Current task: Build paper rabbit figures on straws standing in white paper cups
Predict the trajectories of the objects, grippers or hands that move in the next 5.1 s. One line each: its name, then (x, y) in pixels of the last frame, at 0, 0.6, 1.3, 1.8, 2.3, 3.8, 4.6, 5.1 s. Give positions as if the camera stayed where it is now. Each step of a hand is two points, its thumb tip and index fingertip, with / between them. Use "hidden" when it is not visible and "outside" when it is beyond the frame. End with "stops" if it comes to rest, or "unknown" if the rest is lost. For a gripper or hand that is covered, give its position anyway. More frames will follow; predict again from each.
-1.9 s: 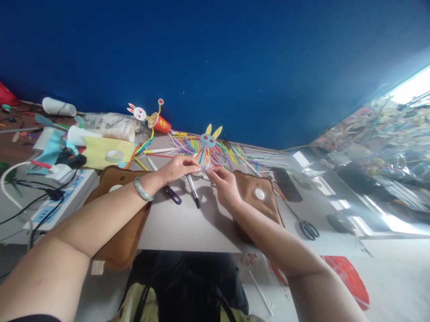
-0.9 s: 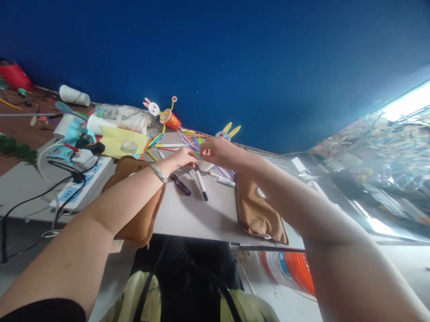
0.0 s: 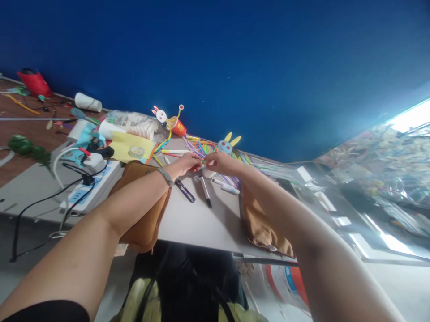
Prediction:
left hand: (205, 166)/(202, 162) (209, 162)/(203, 161) (207, 160)/(204, 160) (205, 165)/(204, 160) (204, 162)/(204, 161) (205, 162)/(202, 161) (205, 153)/(201, 158) (203, 162)/(201, 163)
right hand: (207, 167)/(207, 169) (208, 162)/(207, 164) (208, 160)/(207, 161) (208, 159)/(207, 161) (207, 159)/(205, 160) (221, 171)/(221, 167) stops

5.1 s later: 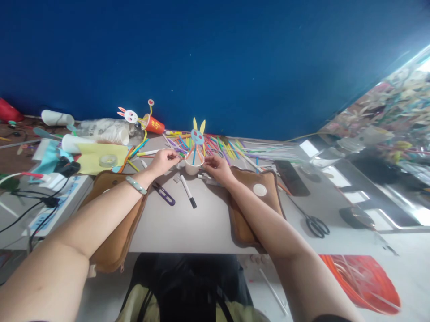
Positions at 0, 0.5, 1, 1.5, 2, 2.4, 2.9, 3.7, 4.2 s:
left hand: (180, 159)/(179, 160) (180, 160)/(180, 160) (182, 162)/(181, 159) (188, 152)/(184, 149) (201, 149)/(194, 151) (202, 164)/(194, 158) (199, 170)/(191, 161) (204, 153)/(194, 156) (203, 151)/(194, 154)
right hand: (201, 166)/(202, 161) (202, 166)/(202, 161) (201, 165)/(201, 161) (201, 165)/(200, 162) (202, 165)/(200, 163) (202, 166)/(201, 164) (202, 165)/(203, 166) (200, 164)/(203, 167) (199, 155)/(200, 156)

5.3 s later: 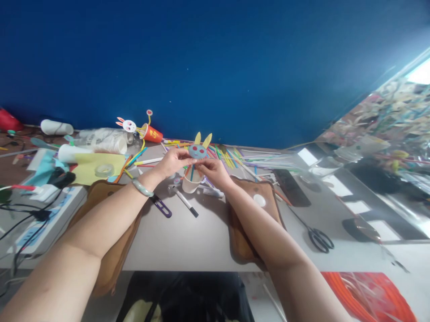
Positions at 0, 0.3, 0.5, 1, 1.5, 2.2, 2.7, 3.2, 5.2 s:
white paper cup with blue paper rabbit on straws: (192, 174) (196, 173) (197, 174) (196, 175) (197, 175) (196, 175) (198, 177) (199, 176) (196, 167)
left hand: (200, 162)/(197, 161) (202, 159)/(198, 158) (203, 157)/(198, 157) (201, 156)/(198, 156) (199, 159)/(195, 158) (200, 161)/(196, 162) (200, 160)/(196, 161) (201, 159)/(196, 160) (199, 177)/(198, 163)
right hand: (195, 164)/(192, 166) (196, 161)/(195, 164) (198, 160)/(196, 163) (198, 161)/(197, 165) (197, 160)/(198, 166) (197, 163)/(197, 165) (199, 160)/(201, 166) (199, 159)/(201, 166) (201, 157)/(200, 154)

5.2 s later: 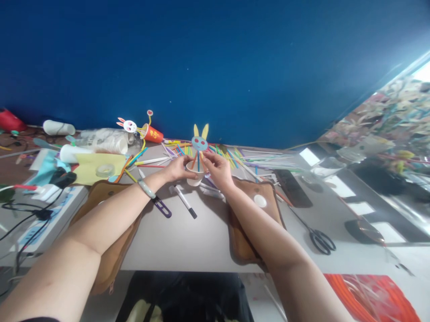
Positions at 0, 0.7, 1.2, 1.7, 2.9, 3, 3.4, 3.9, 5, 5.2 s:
left hand: (199, 178)/(198, 164) (195, 174)/(193, 158) (192, 156)/(189, 154) (189, 159)/(188, 153) (195, 157)/(190, 158) (195, 155)/(190, 158) (195, 155)/(188, 159) (197, 155)/(190, 159) (195, 160)/(192, 160) (196, 162)/(192, 158)
right hand: (202, 157)/(201, 154) (194, 177)/(196, 152) (193, 172)/(199, 149) (193, 171)/(201, 148) (188, 181)/(194, 152) (188, 181)/(194, 152) (189, 183)/(192, 154) (187, 182)/(189, 162) (189, 181)/(191, 159) (189, 180)/(194, 155)

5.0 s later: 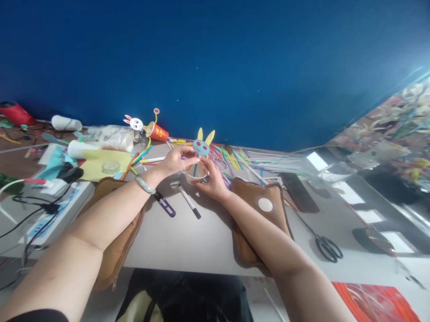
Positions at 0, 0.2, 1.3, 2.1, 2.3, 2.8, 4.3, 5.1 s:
white paper cup with blue paper rabbit on straws: (196, 170) (197, 169) (200, 168) (199, 167) (199, 167) (197, 169) (199, 170) (203, 165)
left hand: (202, 160)/(199, 160) (203, 163)/(199, 159) (201, 161)/(198, 161) (199, 163)/(199, 156) (199, 165)/(200, 156) (199, 166)/(199, 158) (198, 166)/(200, 160) (192, 164)/(194, 157)
right hand: (193, 181)/(196, 159) (194, 180)/(200, 155) (196, 179)/(204, 155) (194, 180)/(206, 153) (194, 181)/(206, 152) (193, 182)/(204, 152) (195, 181)/(202, 155) (198, 175)/(203, 158)

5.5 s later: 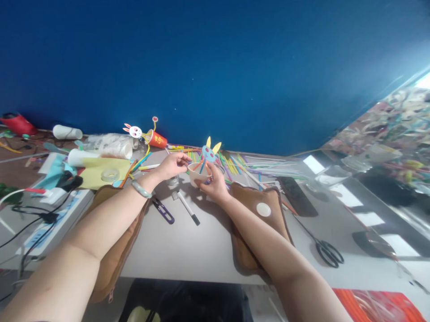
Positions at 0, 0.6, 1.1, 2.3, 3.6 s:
white paper cup with blue paper rabbit on straws: (201, 169) (205, 171) (206, 172) (198, 178) (197, 178)
left hand: (188, 169)/(190, 162) (194, 173)/(195, 165) (192, 172)/(193, 163) (203, 174)/(197, 172) (200, 169)/(193, 173)
right hand: (196, 181)/(202, 162) (195, 179)/(202, 164) (198, 178)/(204, 164) (190, 186)/(198, 162) (206, 181)/(204, 181)

